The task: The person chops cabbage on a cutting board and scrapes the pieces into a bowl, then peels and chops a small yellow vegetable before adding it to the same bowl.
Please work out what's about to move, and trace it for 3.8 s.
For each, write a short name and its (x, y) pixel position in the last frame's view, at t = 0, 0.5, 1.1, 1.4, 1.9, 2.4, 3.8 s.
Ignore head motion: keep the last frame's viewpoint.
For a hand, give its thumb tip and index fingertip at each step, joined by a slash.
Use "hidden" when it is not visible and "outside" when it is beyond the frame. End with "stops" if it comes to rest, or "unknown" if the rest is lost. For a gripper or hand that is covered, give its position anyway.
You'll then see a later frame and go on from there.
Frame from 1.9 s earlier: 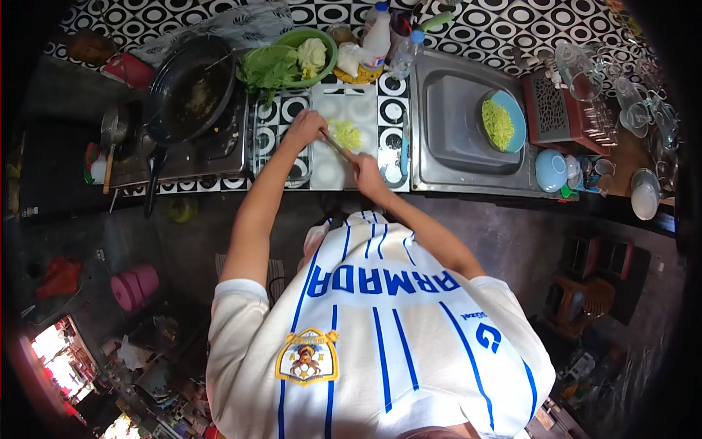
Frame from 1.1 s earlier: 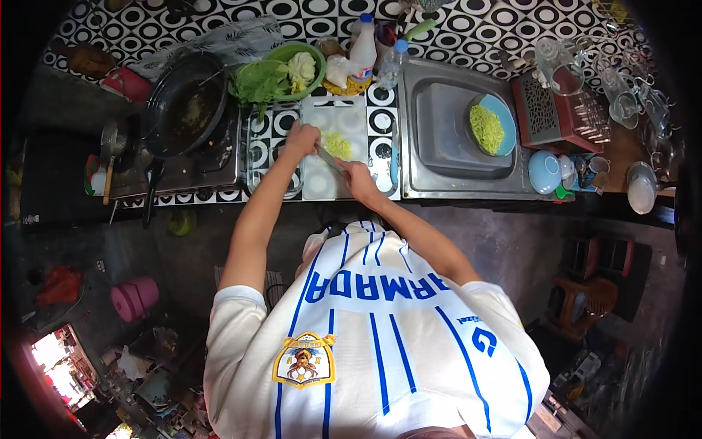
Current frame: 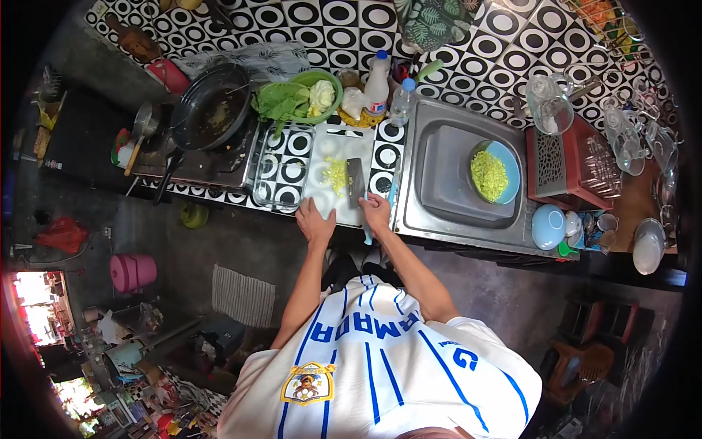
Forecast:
white plastic cutting board: (340, 176) (349, 181) (378, 195) (419, 169) (455, 176) (472, 179) (465, 174)
cleaver with blue handle: (356, 187) (369, 191) (394, 212) (391, 209) (458, 184) (503, 177) (496, 179)
pile of chopped cabbage: (336, 173) (347, 181) (377, 193) (419, 171) (467, 177) (512, 182) hidden
left hand: (333, 212)/(310, 198) (328, 208)/(319, 200) (343, 226)/(346, 209) (378, 214)/(379, 193) (423, 211)/(421, 193) (442, 211)/(441, 193) (438, 207)/(436, 191)
right hand: (360, 199)/(365, 194) (371, 205)/(378, 200) (403, 238)/(408, 226) (400, 239)/(400, 225) (462, 206)/(462, 196) (502, 195)/(504, 188) (496, 203)/(497, 195)

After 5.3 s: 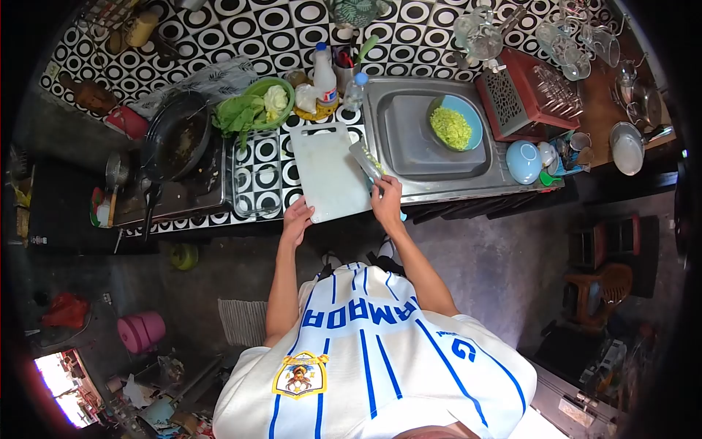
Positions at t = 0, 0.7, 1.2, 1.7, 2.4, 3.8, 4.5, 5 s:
cleaver with blue handle: (369, 165) (369, 162) (351, 181) (328, 183) (336, 163) (446, 122) stops
small knife with blue handle: hidden hidden (366, 165) (365, 169) (370, 171) (474, 121) (470, 136) (455, 147)
left hand: (313, 208)/(310, 196) (307, 203)/(297, 188) (342, 192)/(338, 187) (326, 190)/(322, 187) (335, 176)/(324, 159) (439, 129)/(434, 121) (445, 142)/(438, 130) (438, 143)/(435, 146)
right hand: (375, 188)/(376, 179) (374, 183)/(374, 176) (365, 202)/(361, 192) (363, 190)/(364, 187) (386, 176)/(380, 180) (483, 139)/(480, 127) (478, 156)/(477, 144) (469, 164)/(465, 152)

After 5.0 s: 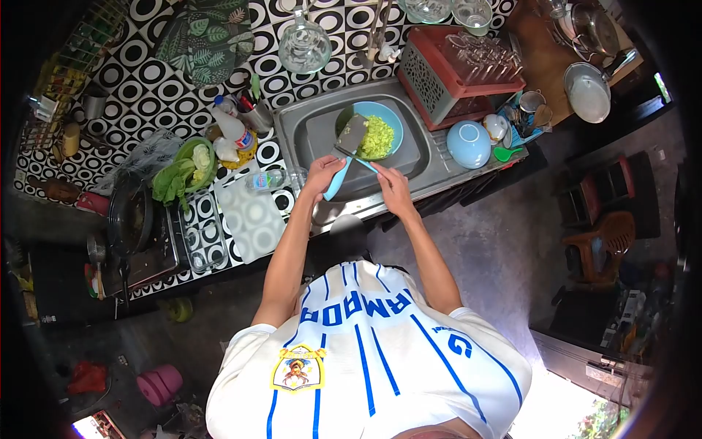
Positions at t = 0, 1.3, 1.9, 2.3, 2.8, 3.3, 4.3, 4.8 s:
cleaver with blue handle: (350, 140) (312, 172) (265, 229) (272, 212) (282, 204) stops
small knife with blue handle: (361, 161) (344, 167) (286, 212) (288, 215) (295, 211) stops
clear water bottle with blue cap: (272, 179) (272, 179) (272, 179) (272, 179) (272, 179) (275, 176) (255, 128) (255, 129)
left hand: (345, 162)/(344, 165) (311, 192)/(311, 195) (264, 245)/(264, 245) (273, 226)/(276, 227) (282, 220)/(271, 208) (272, 209)/(261, 196) (265, 150)/(249, 138) (258, 200)/(243, 190)
right hand: (381, 175)/(374, 163) (355, 179)/(353, 169) (291, 220)/(292, 212) (290, 227)/(293, 219) (288, 225)/(296, 219) (300, 190)/(300, 168) (238, 122)/(245, 107) (243, 131)/(255, 109)

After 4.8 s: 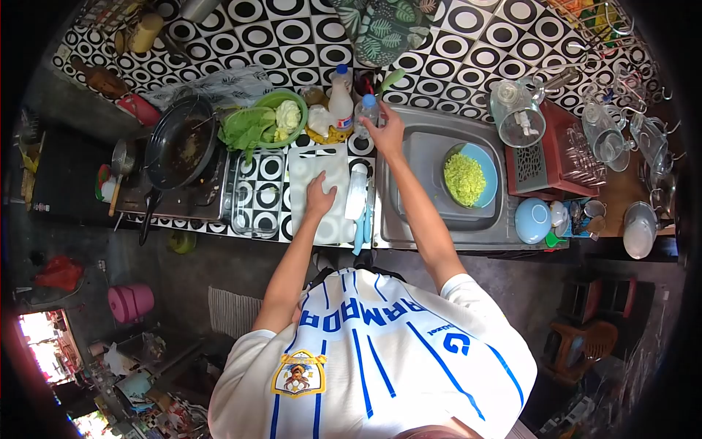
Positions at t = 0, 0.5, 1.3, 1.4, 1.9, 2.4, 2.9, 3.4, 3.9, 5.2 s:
cleaver with blue handle: (356, 198) (357, 191) (352, 195) (351, 196) (341, 195) stops
small yellow cabbage heart: hidden hidden hidden hidden hidden (297, 128) (306, 139) (319, 168) (305, 164) (293, 169)
left hand: (336, 188)/(323, 170) (337, 210)/(318, 183) (327, 216)/(312, 185) (327, 216)/(312, 186) (306, 196)/(303, 180) (260, 169)/(259, 163) (258, 165)/(252, 149) (292, 185)/(291, 167) (281, 182)/(282, 167) (283, 185)/(279, 172)
right hand: (361, 119)/(382, 102) (346, 214)/(346, 192) (352, 215)/(348, 197) (350, 213)/(349, 195) (331, 214)/(337, 201) (276, 135)/(287, 131) (287, 140)/(293, 135) (306, 173)/(303, 171) (305, 170)/(301, 172) (288, 174)/(294, 173)

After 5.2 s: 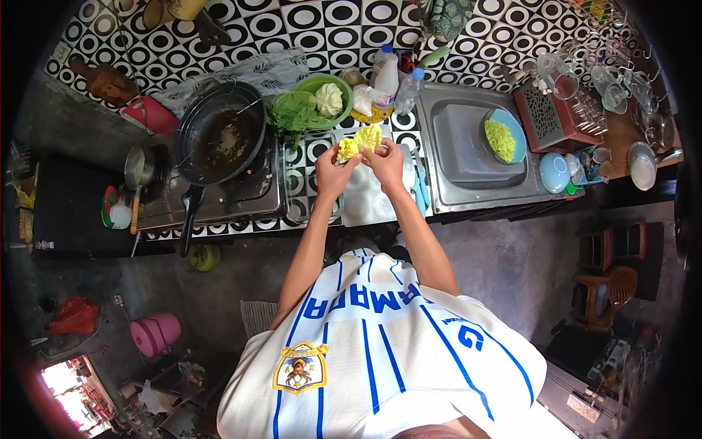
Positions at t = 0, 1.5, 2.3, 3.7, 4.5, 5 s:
cleaver with blue handle: (410, 172) (410, 172) (412, 168) (388, 171) (384, 157) (403, 157)
small yellow cabbage heart: (348, 148) (327, 114) stops
yellow cabbage leaf: (370, 137) (378, 148) (367, 159) stops
left hand: (360, 156)/(350, 145) (354, 132)/(345, 115) (379, 184)/(383, 165) (378, 185)/(381, 170) (375, 186)/(379, 173) (379, 180)/(381, 166)
right hand: (364, 145)/(367, 144) (374, 159)/(375, 145) (415, 188)/(415, 178) (396, 203)/(396, 173) (387, 182)/(387, 150) (411, 175)/(404, 147)

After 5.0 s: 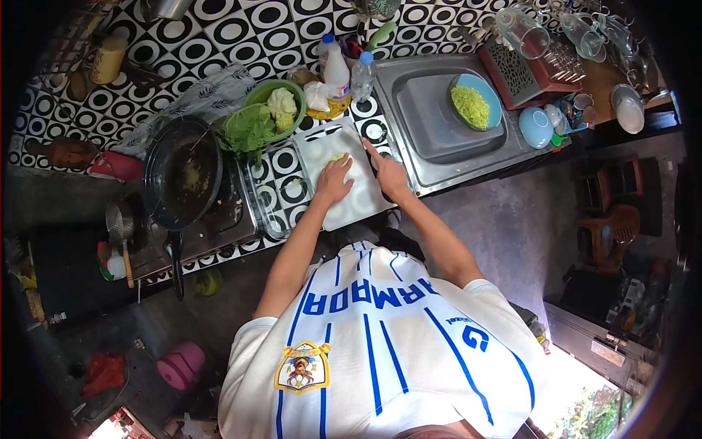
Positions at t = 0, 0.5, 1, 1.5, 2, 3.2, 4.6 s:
yellow cabbage leaf: (338, 159) (342, 164) (347, 172) (305, 194) (296, 199) (288, 203) (284, 191)
left hand: (350, 177)/(349, 162) (343, 166)/(336, 155) (342, 174)/(336, 163) (301, 199)/(292, 187) (290, 229)/(281, 220) (288, 230)/(281, 217) (288, 196)/(283, 182)
right hand: (382, 166)/(367, 139) (377, 182)/(377, 160) (371, 184)/(373, 166) (317, 190)/(319, 187) (310, 209)/(310, 208) (296, 215)/(294, 210) (289, 189)/(288, 184)

